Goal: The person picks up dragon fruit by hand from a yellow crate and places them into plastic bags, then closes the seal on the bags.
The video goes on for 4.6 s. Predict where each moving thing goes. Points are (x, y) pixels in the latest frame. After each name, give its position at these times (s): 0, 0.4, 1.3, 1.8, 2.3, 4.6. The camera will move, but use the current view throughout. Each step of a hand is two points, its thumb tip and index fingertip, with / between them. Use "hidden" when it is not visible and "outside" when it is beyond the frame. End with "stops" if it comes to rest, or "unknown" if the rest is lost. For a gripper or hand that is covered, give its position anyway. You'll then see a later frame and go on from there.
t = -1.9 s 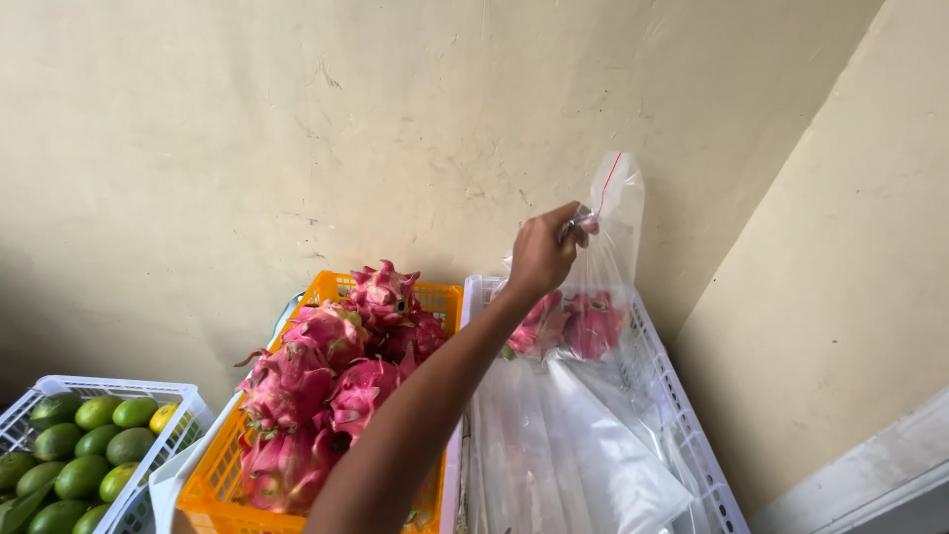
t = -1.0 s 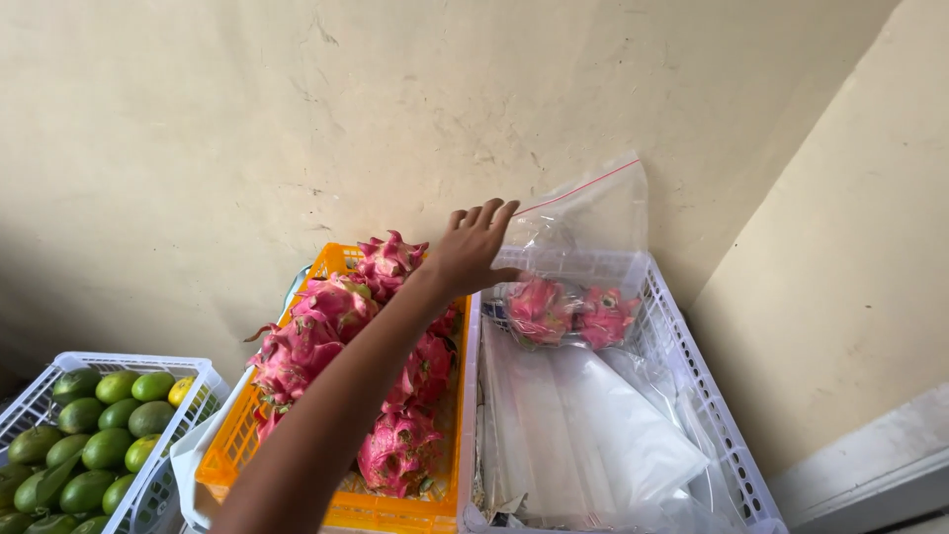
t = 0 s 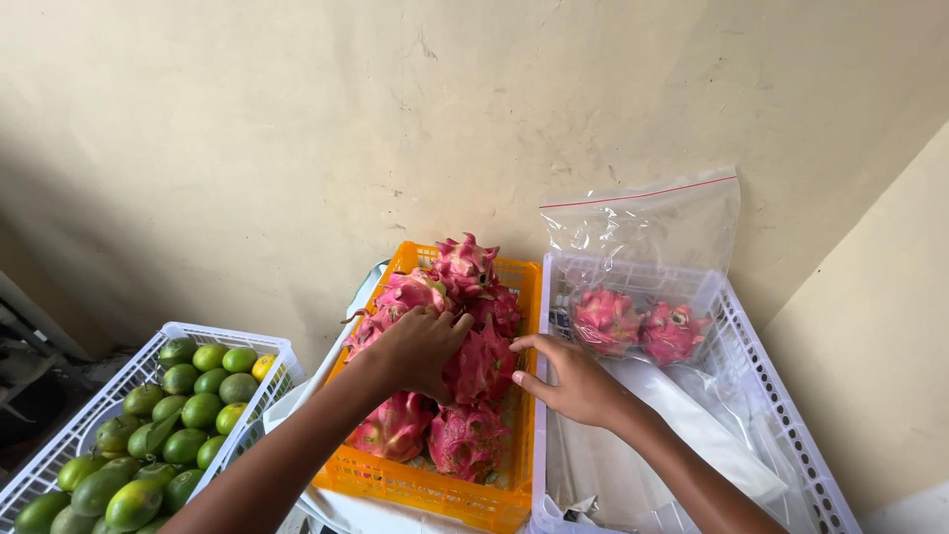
clear zip bag with red seal: (645, 445) (645, 445) (637, 420) (647, 435) (665, 438) (750, 208)
spare clear zip bags: (697, 460) (697, 460) (697, 460) (697, 460) (697, 460) (710, 428)
left hand: (447, 406)/(462, 332) (448, 407)/(469, 325) (464, 419)/(474, 319) (547, 402)/(547, 348) (676, 463)/(652, 456) (636, 381)/(628, 305)
right hand: (521, 377)/(512, 349) (626, 389)/(638, 375) (602, 520)/(577, 506) outside (665, 402)/(678, 415) outside/(881, 20)

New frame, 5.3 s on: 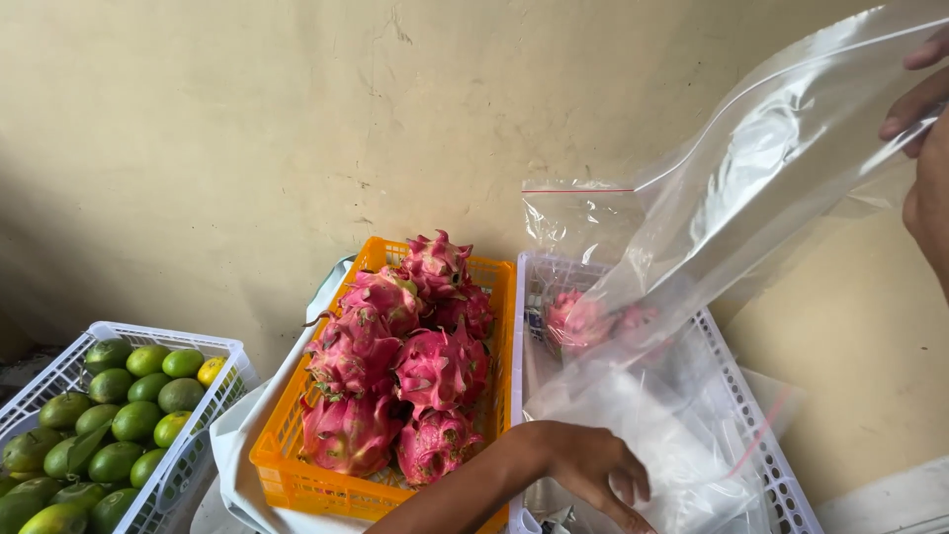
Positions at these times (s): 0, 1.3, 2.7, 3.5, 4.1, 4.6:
clear zip bag with red seal: hidden (613, 356) (589, 373) (566, 366) (566, 370) (585, 374)
spare clear zip bags: (682, 445) (656, 442) stops
left hand: (645, 528)/(652, 498) (572, 309)/(574, 314) (552, 282)/(547, 315) (518, 301)/(519, 336) (523, 296)/(522, 332) (548, 346)/(547, 340)

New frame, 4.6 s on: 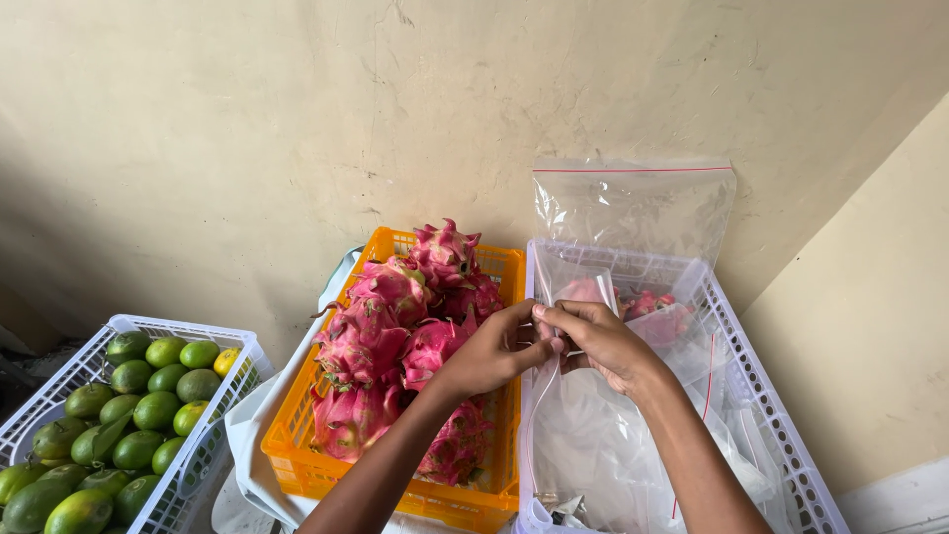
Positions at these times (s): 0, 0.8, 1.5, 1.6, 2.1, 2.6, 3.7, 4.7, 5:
clear zip bag with red seal: (596, 371) (581, 356) (582, 359) (581, 359) (613, 362) (610, 345) (655, 311) (647, 344) (643, 361)
left hand: (558, 342)/(557, 336) (544, 322)/(534, 330) (531, 327)/(520, 327) (536, 329)/(524, 328) (540, 349)/(537, 337) (515, 336)/(525, 335) (648, 363)/(605, 330) (624, 379)/(589, 341) (602, 391)/(583, 336)
right hand: (535, 309)/(550, 335) (553, 312)/(554, 307) (541, 332)/(541, 342) (544, 332)/(543, 345) (689, 339)/(693, 358) (698, 333)/(714, 335) (681, 354)/(806, 323) (655, 384)/(663, 366) (686, 375)/(660, 379)

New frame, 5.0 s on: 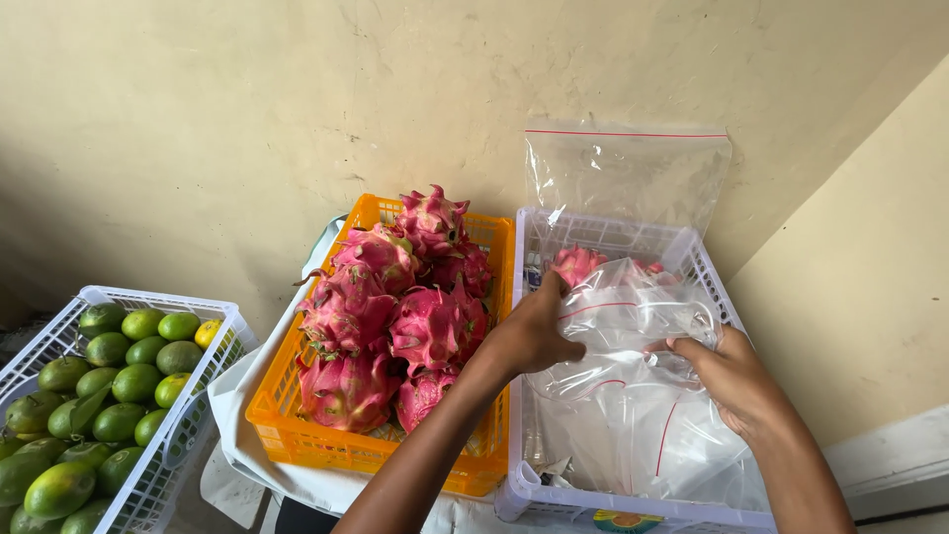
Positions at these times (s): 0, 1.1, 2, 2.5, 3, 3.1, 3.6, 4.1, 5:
clear zip bag with red seal: (630, 326) (628, 336) (612, 356) (607, 366) (604, 361) (605, 365) (620, 373) (612, 379) (609, 392)
pink dragon fruit: (436, 326) (436, 326) (436, 326) (436, 326) (436, 326) (436, 326) (421, 333) (561, 252) (608, 347)
left hand: (588, 357)/(570, 303) (558, 338)/(550, 307) (587, 438)/(604, 353) (570, 414)/(576, 353) (544, 435)/(563, 357) (553, 441)/(568, 351) (563, 427)/(580, 352) (568, 422)/(578, 353) (553, 384)/(569, 374)
right hand: (672, 340)/(646, 344) (658, 345)/(671, 329) (612, 376)/(641, 360) (578, 463)/(577, 371) (583, 398)/(578, 351) (588, 351)/(583, 327) (422, 391)/(399, 295) (572, 291)/(563, 249) (612, 384)/(619, 317)

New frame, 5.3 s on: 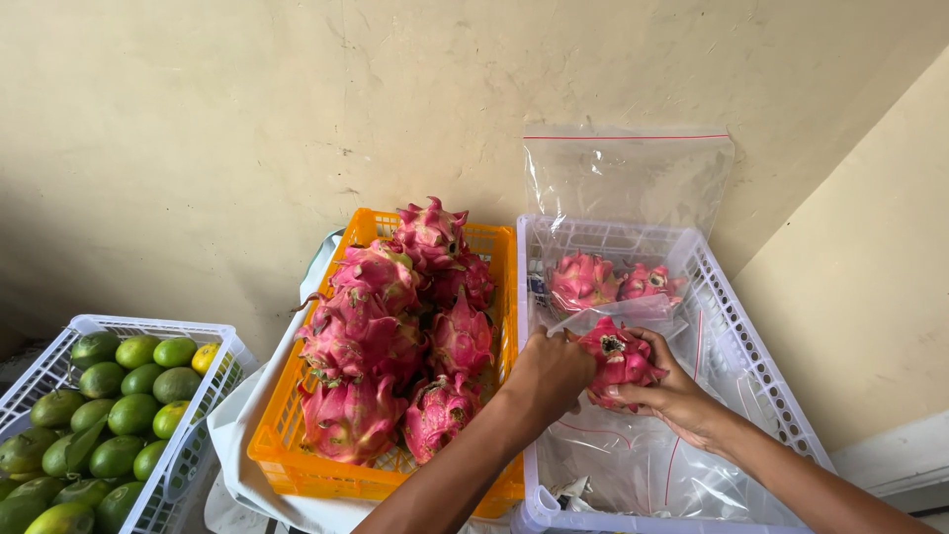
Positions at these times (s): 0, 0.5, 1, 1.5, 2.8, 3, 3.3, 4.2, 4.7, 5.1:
clear zip bag with red seal: (615, 393) (613, 385) (612, 380) (611, 379) (618, 363) (627, 362) (617, 389) (619, 404) (627, 367) (630, 362)
pink dragon fruit: (617, 363) (609, 366) (601, 375) (606, 381) (616, 372) stops
pink dragon fruit: (461, 338) (461, 338) (461, 338) (461, 338) (455, 341) (454, 334) (508, 279) (602, 350) (462, 305) (470, 328)
left hand: (575, 413)/(566, 380) (608, 488)/(595, 437) (605, 493)/(587, 446) (609, 492)/(574, 456) (596, 480)/(611, 436) (592, 480)/(608, 437) (587, 478)/(573, 450) (600, 490)/(598, 441) (597, 482)/(611, 430) (593, 464)/(604, 415)
right hand: (614, 394)/(624, 334) (604, 384)/(618, 336) (601, 423)/(614, 355) (607, 435)/(618, 361) (477, 363)/(434, 295) (480, 362)/(441, 288) (507, 333)/(537, 240) (611, 368)/(617, 302) (469, 350)/(440, 302) (484, 364)/(444, 327)

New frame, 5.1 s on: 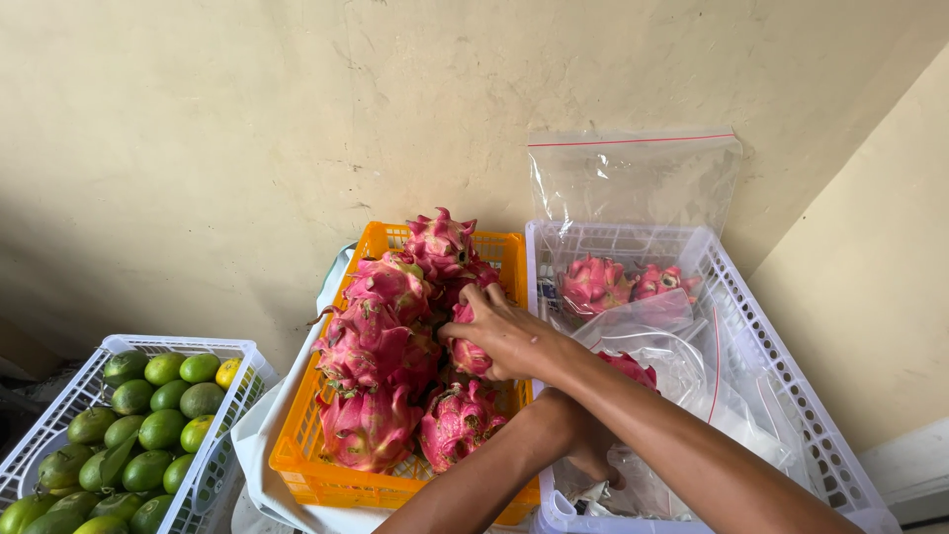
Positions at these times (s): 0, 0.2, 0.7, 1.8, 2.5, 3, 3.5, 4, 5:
clear zip bag with red seal: (641, 368) (640, 367) (634, 366) (629, 370) (616, 397) (617, 399) (613, 398) (622, 400) (632, 399)
pink dragon fruit: (366, 346) (366, 346) (366, 346) (415, 311) (637, 375) (629, 391) (632, 400) (635, 400) (647, 413)
left hand: (606, 473)/(618, 422) (570, 452)/(583, 407) (529, 454)/(542, 416) (614, 482)/(614, 426) (624, 509)/(623, 464) (629, 512)/(605, 471) (625, 507)/(592, 472) (631, 497)/(597, 467) (622, 450)/(615, 443)
right hand: (493, 375)/(453, 339) (496, 375)/(454, 344) (405, 363)/(341, 292) (410, 295)/(435, 269) (647, 371)/(647, 357) (629, 442)/(601, 354) (640, 440)/(611, 362) (629, 428)/(612, 364) (644, 434)/(634, 370)

